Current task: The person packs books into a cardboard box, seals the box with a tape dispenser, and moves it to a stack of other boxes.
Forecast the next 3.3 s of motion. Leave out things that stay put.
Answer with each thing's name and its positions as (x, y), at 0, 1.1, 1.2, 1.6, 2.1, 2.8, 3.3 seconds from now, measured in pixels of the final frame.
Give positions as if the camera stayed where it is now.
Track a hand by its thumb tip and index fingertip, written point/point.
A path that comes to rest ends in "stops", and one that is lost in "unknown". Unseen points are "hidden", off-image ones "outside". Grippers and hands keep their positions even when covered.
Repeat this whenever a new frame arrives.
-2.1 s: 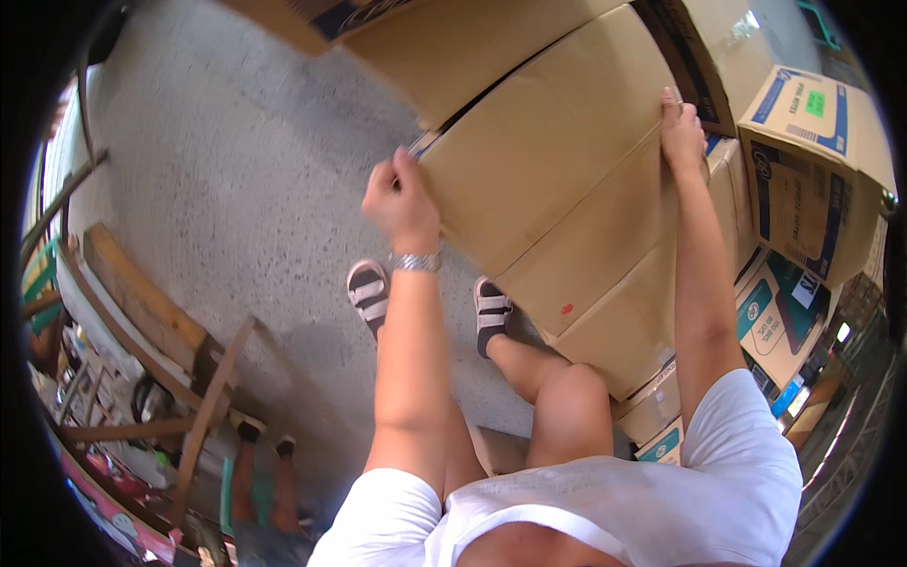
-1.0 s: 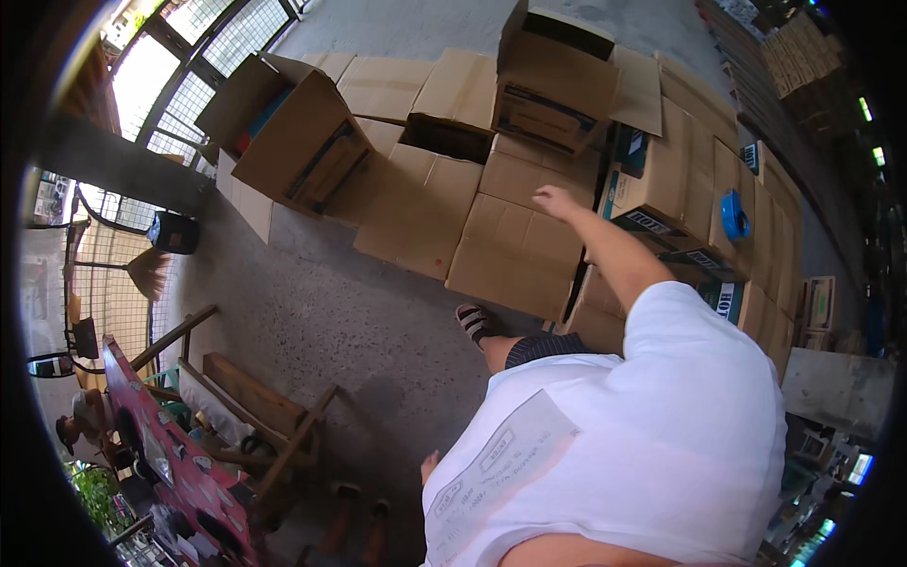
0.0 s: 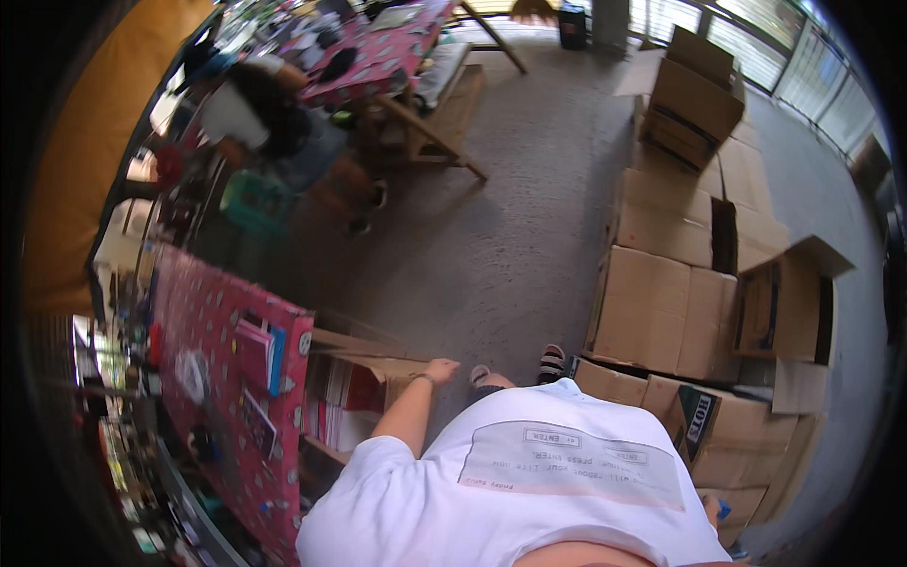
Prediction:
blue tape dispenser: (720, 510) (251, 496) (248, 509) outside outside hidden hidden
red marker pen: hidden (249, 480) (249, 480) (272, 475) (254, 499) (261, 555) outside
small blue-capped bottle: hidden (263, 513) (263, 513) (263, 513) (263, 513) outside outside
left hand: (454, 365)/(453, 370) (298, 485)/(302, 467) (287, 504)/(289, 487) outside outside unknown
right hand: (714, 480)/(722, 492) (306, 481)/(281, 470) (293, 490)/(273, 485) (268, 471)/(257, 457) (270, 494)/(257, 485) (269, 549)/(263, 546) outside

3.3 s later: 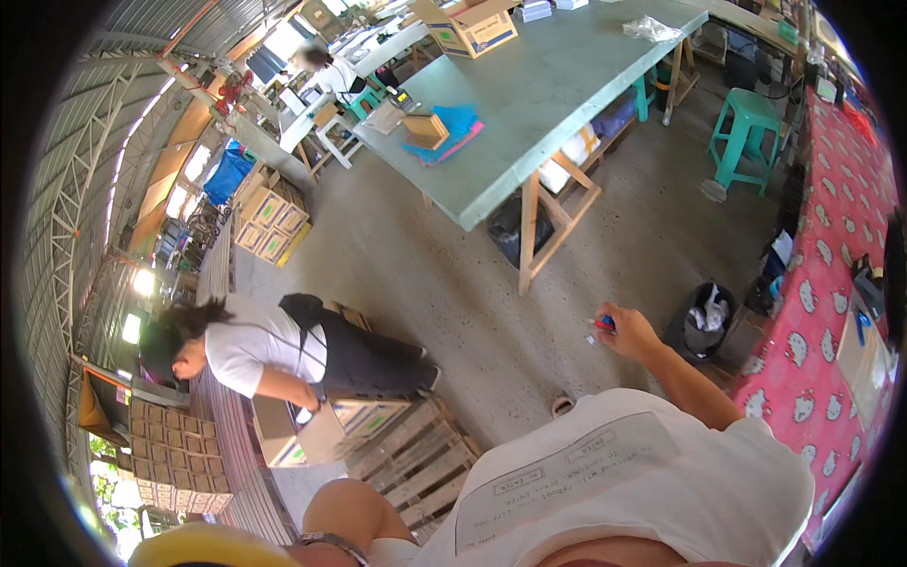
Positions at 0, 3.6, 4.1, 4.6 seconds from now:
blue tape dispenser: (198, 550) (183, 210) (176, 225) (172, 235)
red marker pen: (601, 326) (233, 212) (215, 221) (225, 243)
small blue-capped bottle: (607, 322) (233, 210) (215, 219) hidden
left hand: outside/(270, 561) (185, 207)/(184, 206) (177, 226)/(173, 227) (173, 236)/(170, 234)
right hand: (598, 332)/(601, 316) (233, 213)/(233, 210) (214, 222)/(215, 220) (229, 242)/(230, 240)

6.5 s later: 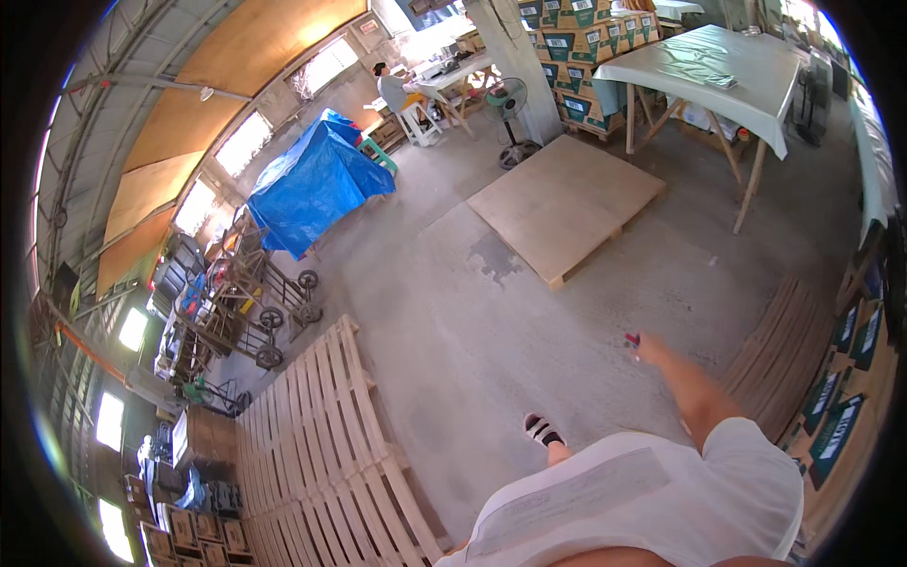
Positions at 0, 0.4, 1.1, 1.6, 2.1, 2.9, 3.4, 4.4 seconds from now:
blue tape dispenser: (493, 459) (420, 369) (381, 222) (371, 172) (369, 89) (399, 53) (432, 35) (510, 23)
red marker pen: (631, 339) (599, 351) (412, 176) (473, 187) (434, 119) (472, 88) (492, 73) (546, 35)
left hand: (527, 491)/(530, 501) (437, 374)/(439, 385) (385, 266)/(387, 273) (368, 181)/(374, 183) (360, 95)/(368, 90) (394, 57)/(394, 54) (430, 37)/(429, 35) (511, 26)/(513, 27)
right hand: (627, 359)/(635, 350) (608, 372)/(616, 366) (425, 192)/(429, 186) (479, 205)/(488, 206) (442, 133)/(448, 131) (465, 134)/(472, 135) (496, 85)/(502, 84) (551, 44)/(554, 44)

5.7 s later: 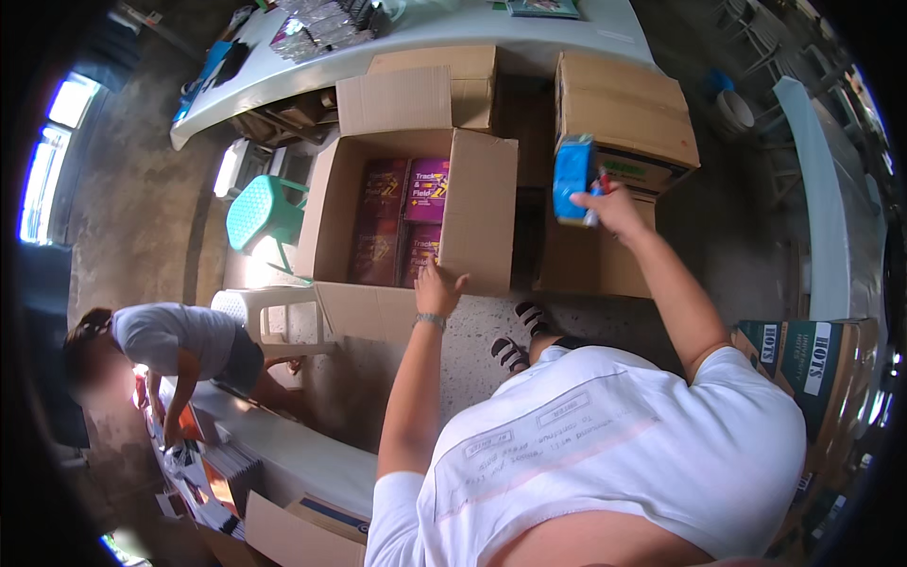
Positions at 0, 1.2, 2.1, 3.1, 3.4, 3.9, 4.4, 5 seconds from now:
blue tape dispenser: (574, 180) (509, 9) stops
red marker pen: (602, 181) (477, 68) (471, 59) stops
small blue-capped bottle: (591, 215) (480, 60) (464, 63) stops
wrapped pack of purple books: hidden hidden hidden outside (337, 114) (400, 218) (398, 204) (398, 204)
wrapped pack of purple books: hidden hidden hidden hidden (386, 104) (392, 156) (416, 162) (416, 162)
left hand: (469, 280)/(434, 256) (459, 303)/(451, 298) (258, 13)/(264, 29) (279, 5)/(290, 11) (339, 174)/(352, 183) (418, 269)/(393, 281) (426, 261)/(421, 266) outside
right hand: (574, 202)/(583, 199) (479, 74)/(482, 66) outside outside (366, 59)/(363, 63) (381, 135)/(370, 118) (338, 61)/(334, 55) outside

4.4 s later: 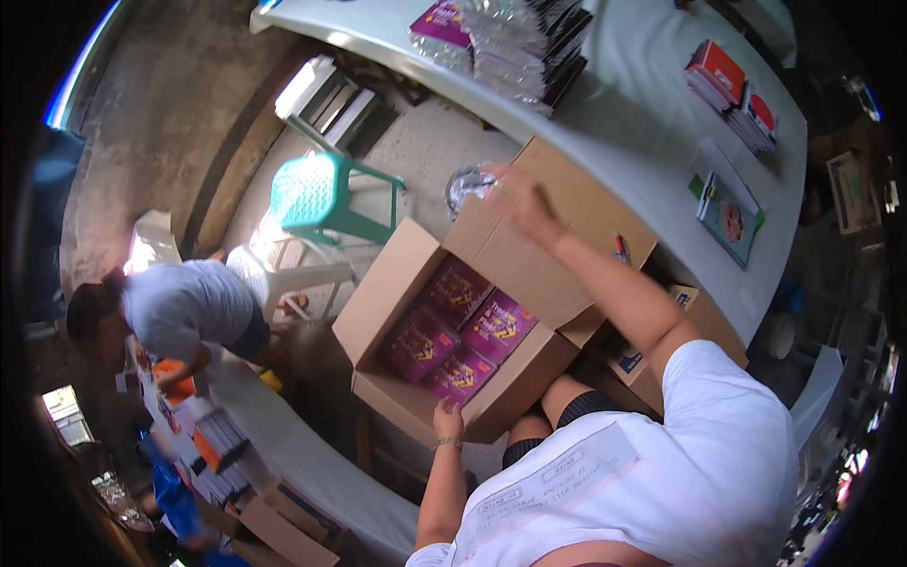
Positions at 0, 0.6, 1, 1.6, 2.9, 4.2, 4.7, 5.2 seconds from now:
wrapped pack of purple books: hidden hidden (562, 81) (459, 399) (442, 378) (467, 379) stops
wrapped pack of purple books: hidden hidden hidden (472, 300) (499, 320) (499, 320) hidden hidden
wrapped pack of purple books: hidden hidden hidden hidden hidden (538, 115) (434, 378) (439, 330)
wrapped pack of purple books: hidden hidden hidden hidden hidden hidden (491, 309) (507, 324)
left hand: (458, 400)/(450, 393) outside (491, 116)/(485, 83) (441, 415)/(448, 414) (483, 351)/(452, 344) (466, 151)/(474, 145) (409, 399)/(413, 389) (422, 350)/(420, 354)
right hand: (494, 193)/(495, 167) outside (650, 95)/(625, 94) (480, 297)/(480, 259) (436, 327)/(437, 335) (609, 109)/(581, 110) (506, 331)/(505, 280) (519, 346)/(516, 337)

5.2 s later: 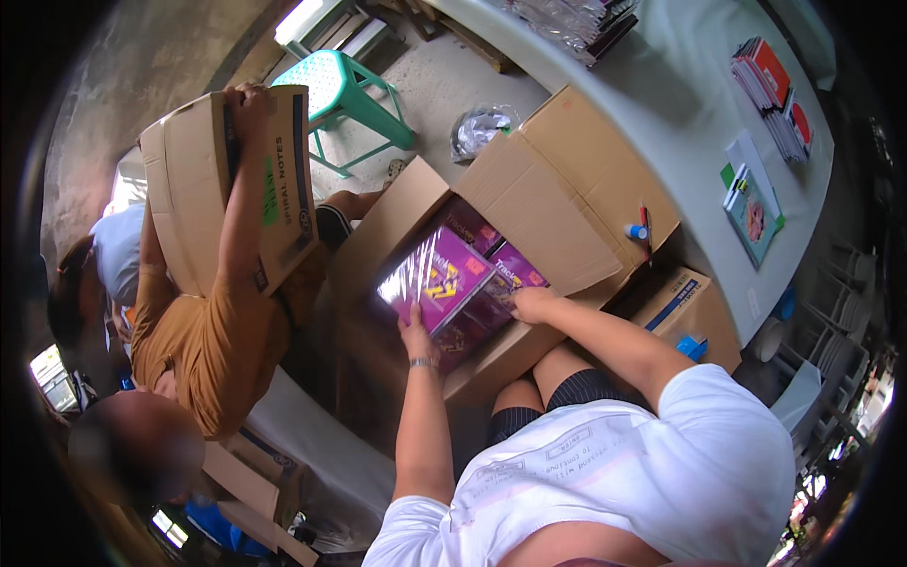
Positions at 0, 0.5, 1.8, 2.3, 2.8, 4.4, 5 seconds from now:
wrapped pack of purple books: (435, 279) (464, 253) (458, 256) (458, 256) (458, 256) (458, 256) hidden
wrapped pack of purple books: hidden hidden (449, 346) (408, 318) (416, 310) stops
wrapped pack of purple books: hidden hidden (523, 312) (501, 309) (515, 296) (515, 296) hidden
wrapped pack of purple books: hidden hidden hidden hidden hidden (561, 31) (484, 254)
left hand: (415, 299)/(413, 303) (433, 233)/(418, 233) (411, 363)/(426, 354) (443, 330)/(390, 332) (505, 308)/(470, 296) (443, 327)/(420, 321) (440, 291)/(448, 266)
right hand: (521, 305)/(519, 295) outside (534, 339)/(538, 292) (518, 295)/(514, 284) (573, 22)/(589, 22) (570, 48)/(582, 58) (525, 320)/(521, 282)

